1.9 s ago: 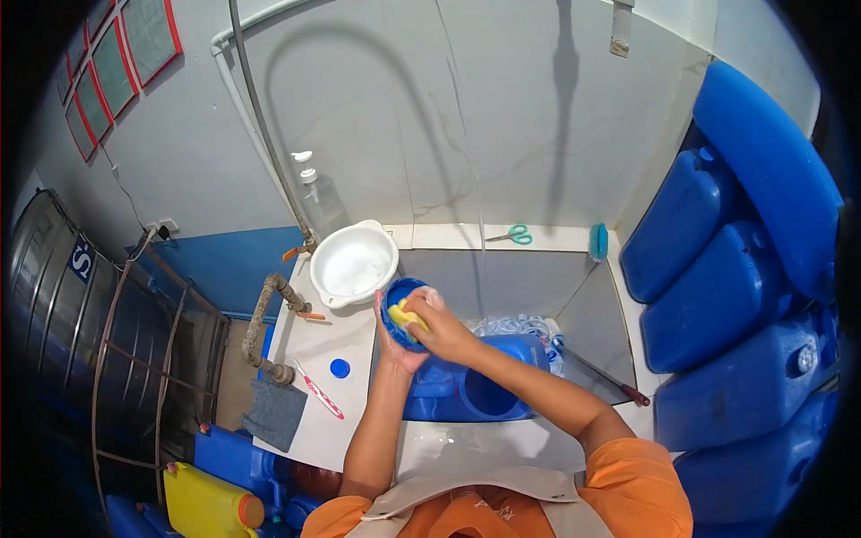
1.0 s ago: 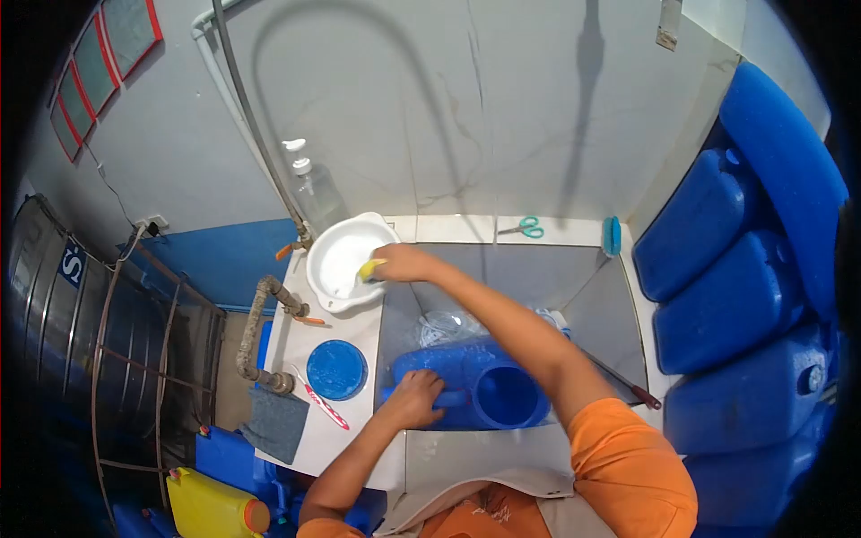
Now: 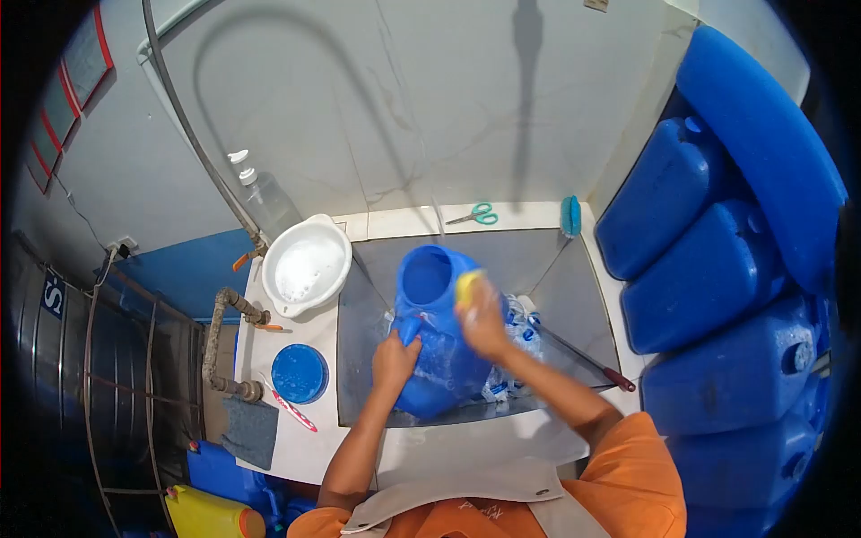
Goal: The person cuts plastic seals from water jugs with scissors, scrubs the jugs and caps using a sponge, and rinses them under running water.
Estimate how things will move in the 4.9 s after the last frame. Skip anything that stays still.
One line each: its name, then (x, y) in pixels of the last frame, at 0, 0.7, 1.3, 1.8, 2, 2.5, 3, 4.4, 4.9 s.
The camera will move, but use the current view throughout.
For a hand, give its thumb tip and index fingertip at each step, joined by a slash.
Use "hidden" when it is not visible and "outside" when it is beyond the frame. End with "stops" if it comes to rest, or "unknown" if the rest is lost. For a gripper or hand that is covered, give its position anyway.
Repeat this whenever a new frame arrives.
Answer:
blue wide-mouth water jug: (441, 334) (436, 323) (442, 319) (477, 327) (505, 320) (513, 321) (492, 329) (468, 321) (518, 370)
yellow and green sponge: (468, 288) (456, 309) (485, 354) (497, 274) (513, 288) (536, 252) (485, 268) (484, 236) (517, 288)
left hand: (421, 337)/(401, 337) (369, 328)/(372, 354) (367, 327)/(372, 351) (442, 340)/(429, 343) (491, 332)/(475, 329) (501, 300)/(486, 277) (439, 331)/(433, 310) (432, 299)/(416, 299) (479, 339)/(468, 335)
right hand: (457, 307)/(468, 286) (458, 312)/(456, 306) (474, 355)/(489, 349) (497, 278)/(488, 282) (528, 281)/(517, 284) (540, 258)/(546, 252) (489, 268)/(480, 269) (489, 245)/(481, 242) (538, 306)/(535, 292)

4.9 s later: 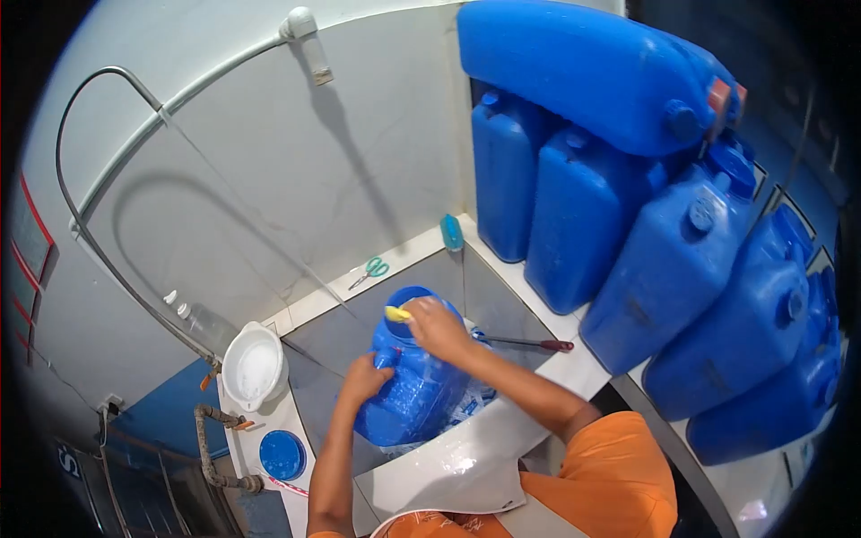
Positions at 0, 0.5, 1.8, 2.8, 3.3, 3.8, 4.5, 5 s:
blue wide-mouth water jug: (413, 377) (431, 396) (412, 403) (373, 381) (359, 383) (363, 359) (370, 344) (363, 363)
yellow and green sponge: (398, 315) hidden (491, 380) (265, 357) (257, 364) stops
left hand: (391, 368)/(384, 369) (467, 450)/(460, 442) (442, 422)/(438, 417) (376, 386)/(360, 376) (333, 372)/(335, 383) (343, 346)/(329, 344) (348, 321)/(343, 305) (344, 361)/(333, 359)
right hand: (413, 320)/(406, 311) (448, 390)/(437, 391) (497, 392)/(501, 391) (261, 354)/(259, 348) (319, 293)/(320, 298) (312, 287)/(311, 293) (310, 282)/(310, 288) (315, 286)/(317, 290)

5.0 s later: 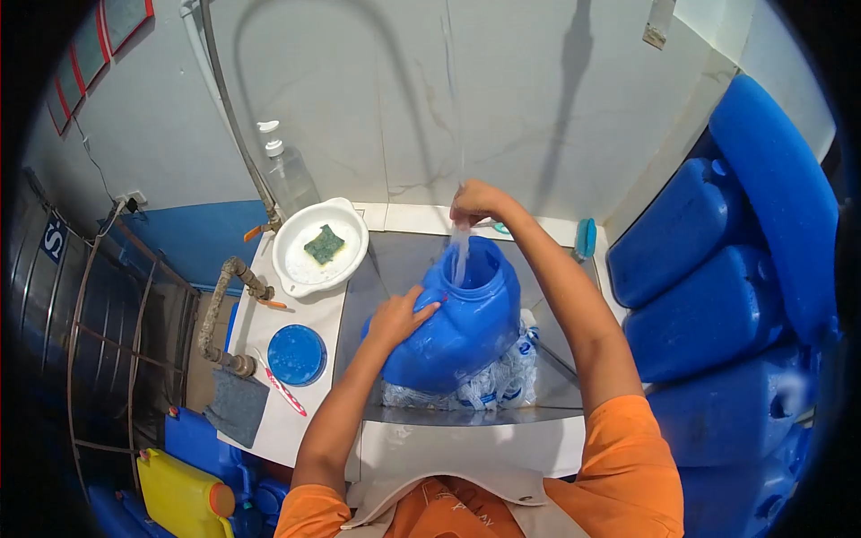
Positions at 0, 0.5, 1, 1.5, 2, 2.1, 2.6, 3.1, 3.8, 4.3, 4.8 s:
blue wide-mouth water jug: (455, 320) (447, 327) (490, 312) (455, 329) (413, 275) (399, 248) (363, 270) (372, 283) (333, 302) (421, 300) (584, 289)
left hand: (439, 308)/(423, 295) (419, 306)/(402, 300) (489, 275)/(483, 251) (433, 296)/(430, 313) (356, 350)/(372, 355) (332, 343)/(354, 332) (267, 405)/(297, 382) (268, 411)/(295, 390) (227, 436)/(245, 414) (208, 426)/(224, 368) (746, 339)/(708, 193)
right hand: (455, 211)/(455, 217) (462, 216)/(460, 219) (449, 204)/(444, 208) (454, 301)/(431, 270) (425, 179)/(413, 133) (420, 112)/(417, 67) (423, 91)/(446, 86) (413, 112)/(438, 103) (393, 131)/(422, 124) (526, 229)/(516, 198) (550, 299)/(534, 286)

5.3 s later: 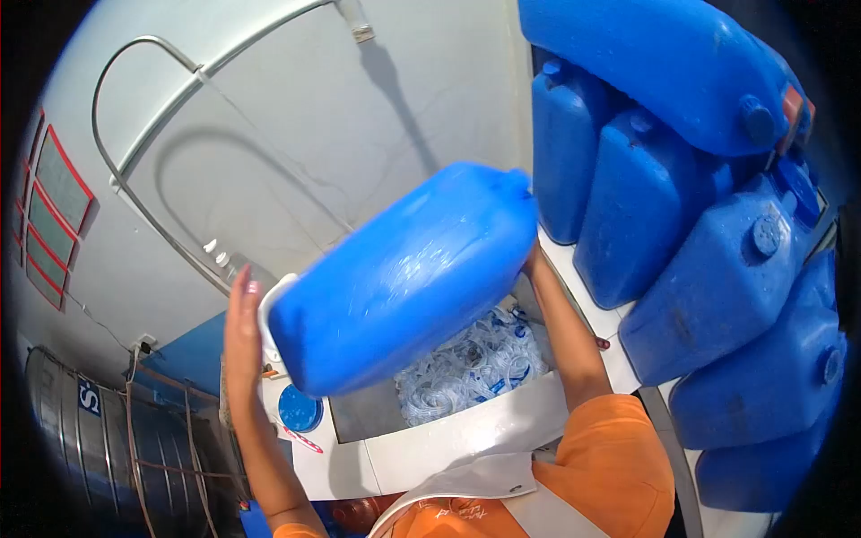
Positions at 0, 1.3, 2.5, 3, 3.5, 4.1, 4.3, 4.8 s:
blue wide-mouth water jug: (401, 280) (411, 313) (357, 345) (277, 353) (256, 347) (269, 324) (266, 353) (253, 354)
left hand: (255, 284)/(247, 264) (381, 286)/(368, 279) (337, 390)/(352, 390) (261, 456)/(278, 441) (245, 461)/(259, 443) (259, 438)/(274, 419) (249, 462)/(268, 444) (236, 466)/(253, 445)
right hand: (504, 222)/(500, 221) (347, 241)/(345, 247) (320, 294)/(309, 263) (267, 217)/(274, 196) (261, 192)/(276, 185) (266, 180)/(280, 173) (261, 213)/(280, 203) (254, 213)/(270, 199)

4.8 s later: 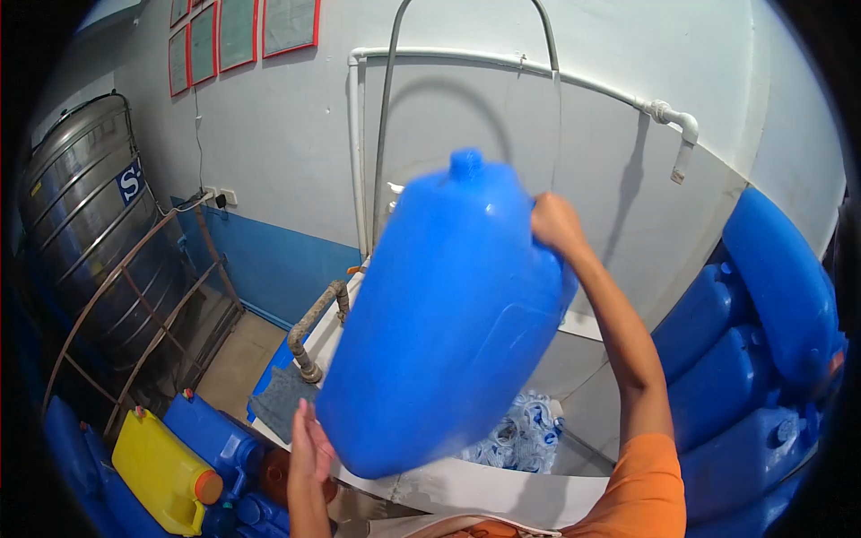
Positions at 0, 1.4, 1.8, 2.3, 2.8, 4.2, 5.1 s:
blue wide-mouth water jug: (441, 320) (612, 349) (607, 351) (598, 349) (598, 348) (549, 393) (458, 374)
left hand: (310, 398)/(341, 389) (363, 311)/(365, 318) (348, 296)/(348, 301) (348, 297)/(351, 303) (370, 323)/(359, 308) (528, 385)/(523, 372) (396, 419)/(386, 418)
right hand: (522, 215)/(534, 215) (573, 394)/(562, 380) (578, 395)/(567, 381) (563, 395)/(558, 382) (552, 397)/(553, 383) (573, 362)/(574, 339) (500, 386)/(495, 388)

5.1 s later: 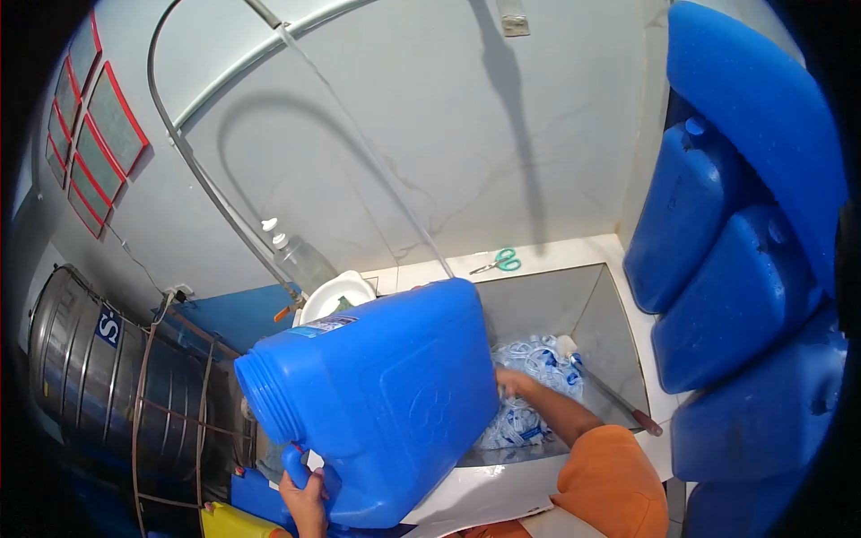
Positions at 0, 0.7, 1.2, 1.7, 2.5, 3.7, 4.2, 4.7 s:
blue wide-mouth water jug: (377, 401) (394, 401) (388, 406) (382, 411) (391, 406) (530, 414) stops
large round blue jug lid: (330, 414) (330, 414) (330, 414) (330, 414) (330, 414) (330, 414) (323, 397) (467, 292)
teal scrub brush: hidden (483, 276) (478, 284) hidden hidden (579, 263) stops
left hand: (318, 472)/(311, 473) (351, 481)/(344, 478) (364, 491)/(358, 488) (345, 498)/(335, 497) (339, 501)/(329, 497) (457, 400)/(440, 378) (343, 409)/(309, 374) (444, 288)/(457, 300)
right hand: (472, 365)/(471, 366) (487, 269)/(479, 275) (485, 278)/(486, 280) (477, 339)/(480, 341) (475, 278)/(467, 285) (438, 262)/(437, 266) (430, 253)/(428, 257) (426, 247)/(421, 253)

